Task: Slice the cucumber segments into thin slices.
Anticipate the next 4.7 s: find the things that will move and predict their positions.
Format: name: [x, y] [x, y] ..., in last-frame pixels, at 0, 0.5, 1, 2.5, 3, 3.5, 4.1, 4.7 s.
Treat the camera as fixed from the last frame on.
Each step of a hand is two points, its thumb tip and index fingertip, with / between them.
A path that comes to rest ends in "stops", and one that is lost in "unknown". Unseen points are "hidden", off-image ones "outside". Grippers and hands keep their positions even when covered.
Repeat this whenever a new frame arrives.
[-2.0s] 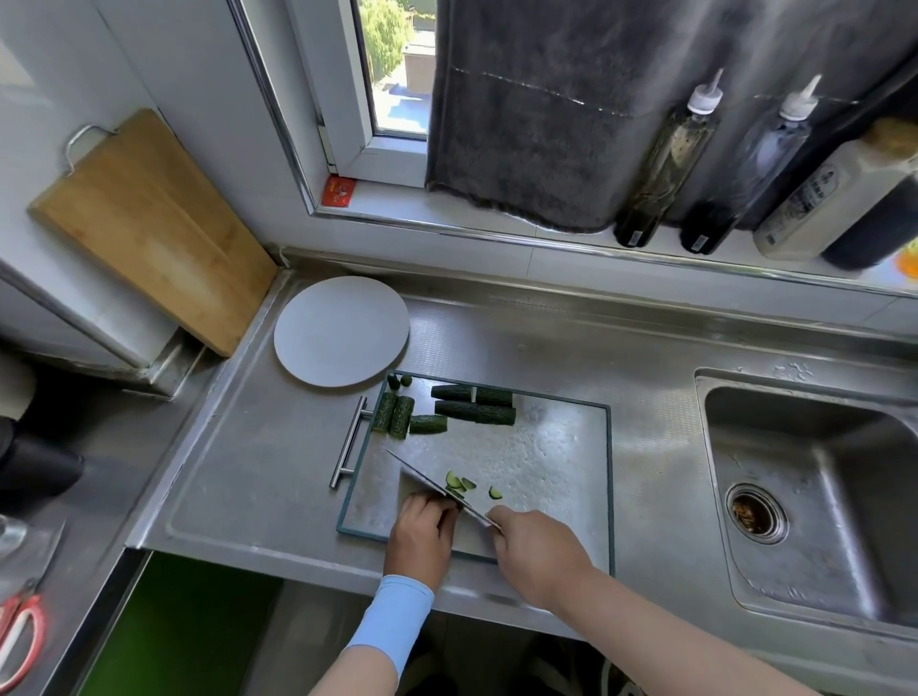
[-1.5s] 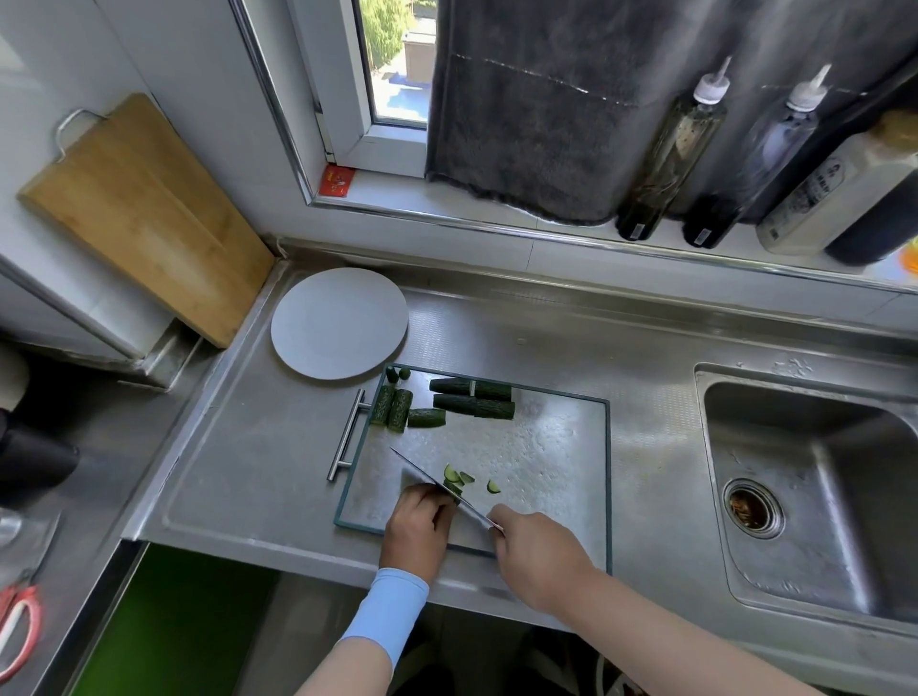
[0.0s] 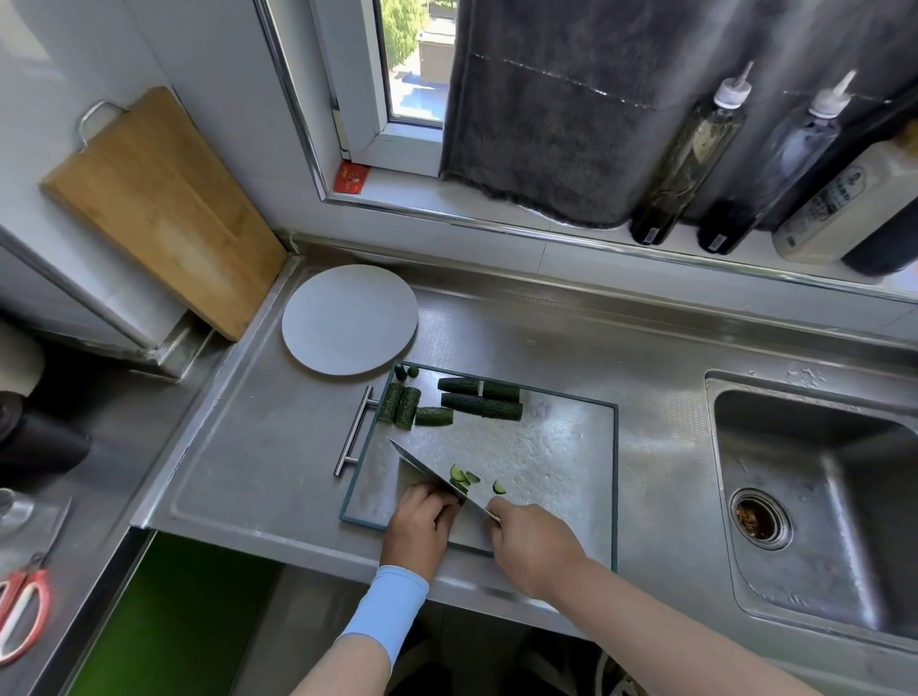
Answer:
right hand: [496, 518]/[494, 531] [500, 523]/[499, 540] [494, 519]/[492, 531] [494, 525]/[492, 543] [500, 529]/[498, 546] [489, 520]/[489, 533] [500, 528]/[499, 549] [490, 519]/[490, 537]

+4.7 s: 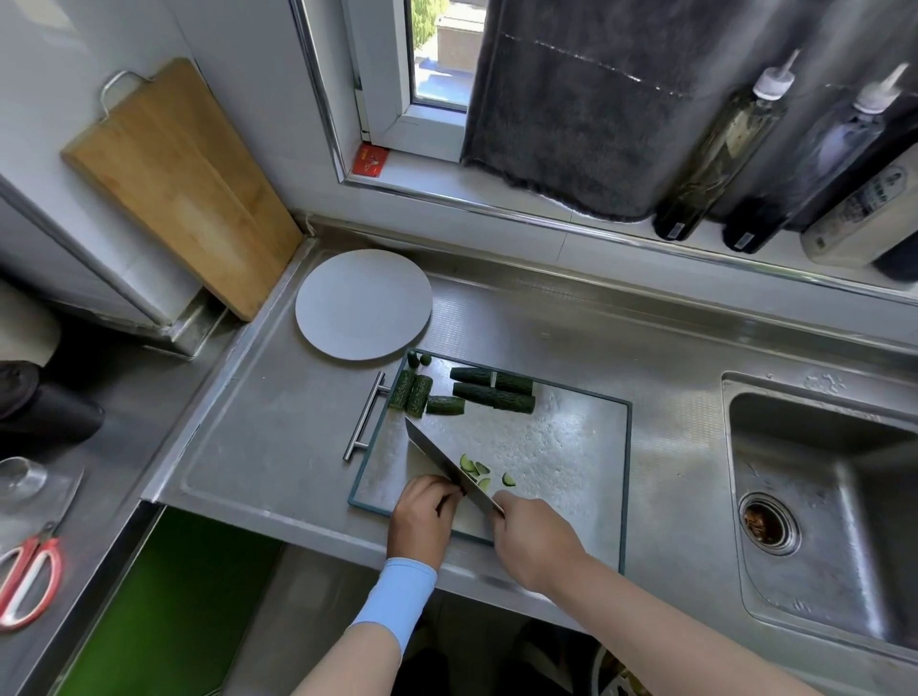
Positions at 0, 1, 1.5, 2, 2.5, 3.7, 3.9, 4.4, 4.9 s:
steel cleaver: [458, 475] [465, 480] [462, 480] [459, 476] [452, 471] [544, 462] [555, 479] [566, 491] [544, 478]
pile of thin cucumber slices: [476, 471] [476, 471] [476, 471] [476, 471] [476, 471] [547, 446] [548, 459] [545, 452] [542, 444]
left hand: [452, 500]/[458, 493] [454, 498]/[458, 491] [455, 497]/[458, 489] [452, 500]/[456, 489] [452, 498]/[458, 490] [444, 417]/[466, 413] [531, 475]/[542, 475] [559, 474]/[569, 479] [472, 455]/[505, 470]
right hand: [500, 511]/[500, 528] [503, 514]/[500, 536] [501, 512]/[498, 529] [500, 507]/[503, 527] [492, 502]/[490, 514] [591, 486]/[574, 458] [595, 521]/[597, 492] [597, 535]/[593, 501] [589, 484]/[581, 476]

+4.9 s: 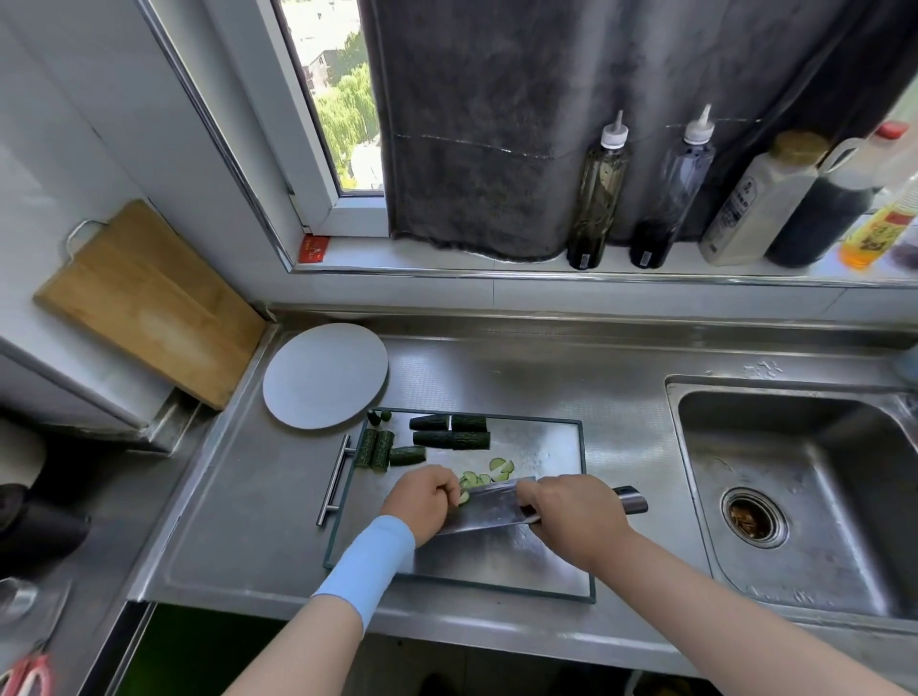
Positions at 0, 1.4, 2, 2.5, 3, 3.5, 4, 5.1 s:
steel cleaver: [492, 507] [526, 495] [535, 475] [539, 473] [477, 500] [447, 507] [442, 499] [437, 509]
pile of thin cucumber slices: [486, 475] [521, 461] stops
dark green cucumber segment: [470, 441] [472, 440] [460, 474] [456, 495] [439, 523] stops
left hand: [427, 497]/[457, 506] [460, 449]/[468, 425] [470, 470]/[458, 458] [468, 497]/[463, 465] [438, 533]/[440, 516] stops
right hand: [533, 505]/[526, 499] [567, 534]/[564, 551] [570, 515]/[564, 528] [574, 510]/[565, 524] [516, 518]/[510, 514] [488, 529]/[470, 509] [489, 523]/[481, 545] [479, 526]/[466, 523]

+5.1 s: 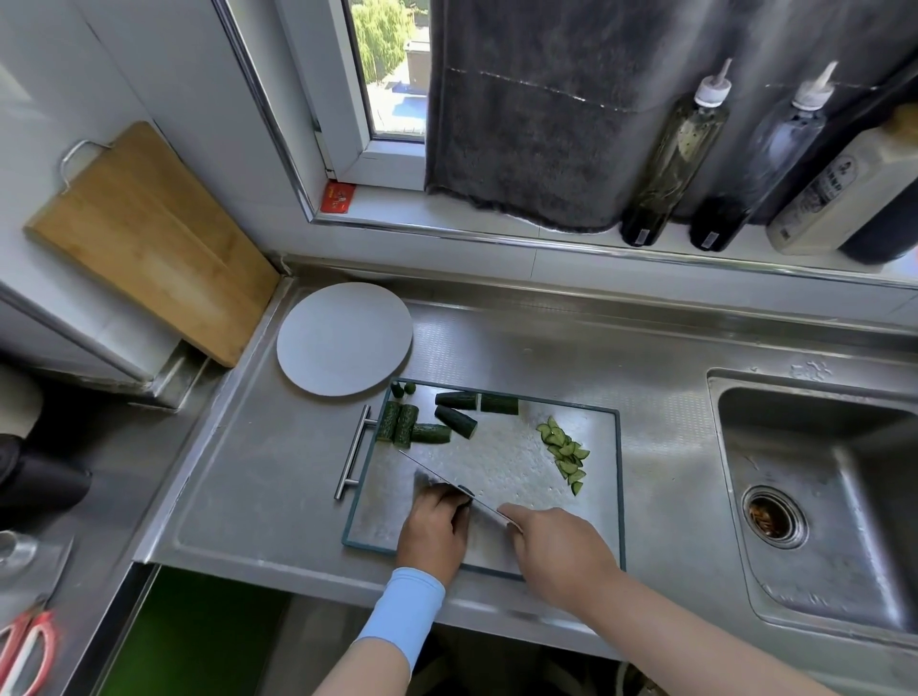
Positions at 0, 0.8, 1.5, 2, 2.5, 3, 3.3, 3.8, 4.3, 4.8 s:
right hand: [516, 519]/[499, 512] [518, 527]/[498, 520] [506, 518]/[487, 514] [519, 529]/[501, 521] [512, 521]/[493, 521] [517, 532]/[500, 527] [513, 531]/[497, 533] [511, 527]/[489, 512] [514, 530]/[497, 522] [506, 524]/[487, 524]

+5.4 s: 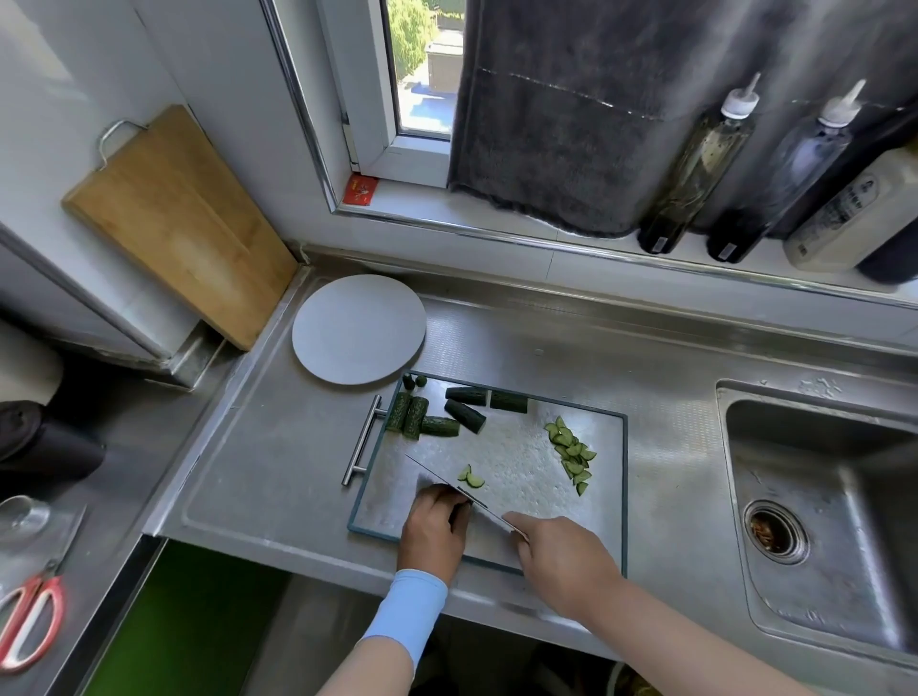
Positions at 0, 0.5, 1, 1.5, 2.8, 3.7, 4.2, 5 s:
steel cleaver: [475, 502] [462, 493] [473, 507] [460, 495] [459, 497] [456, 502] [466, 513] [457, 508]
right hand: [521, 528]/[501, 521] [512, 525]/[487, 518] [519, 532]/[503, 525] [505, 528]/[485, 525] [506, 532]/[488, 536] [505, 531]/[485, 535] [517, 541]/[502, 542] [504, 540]/[488, 532]

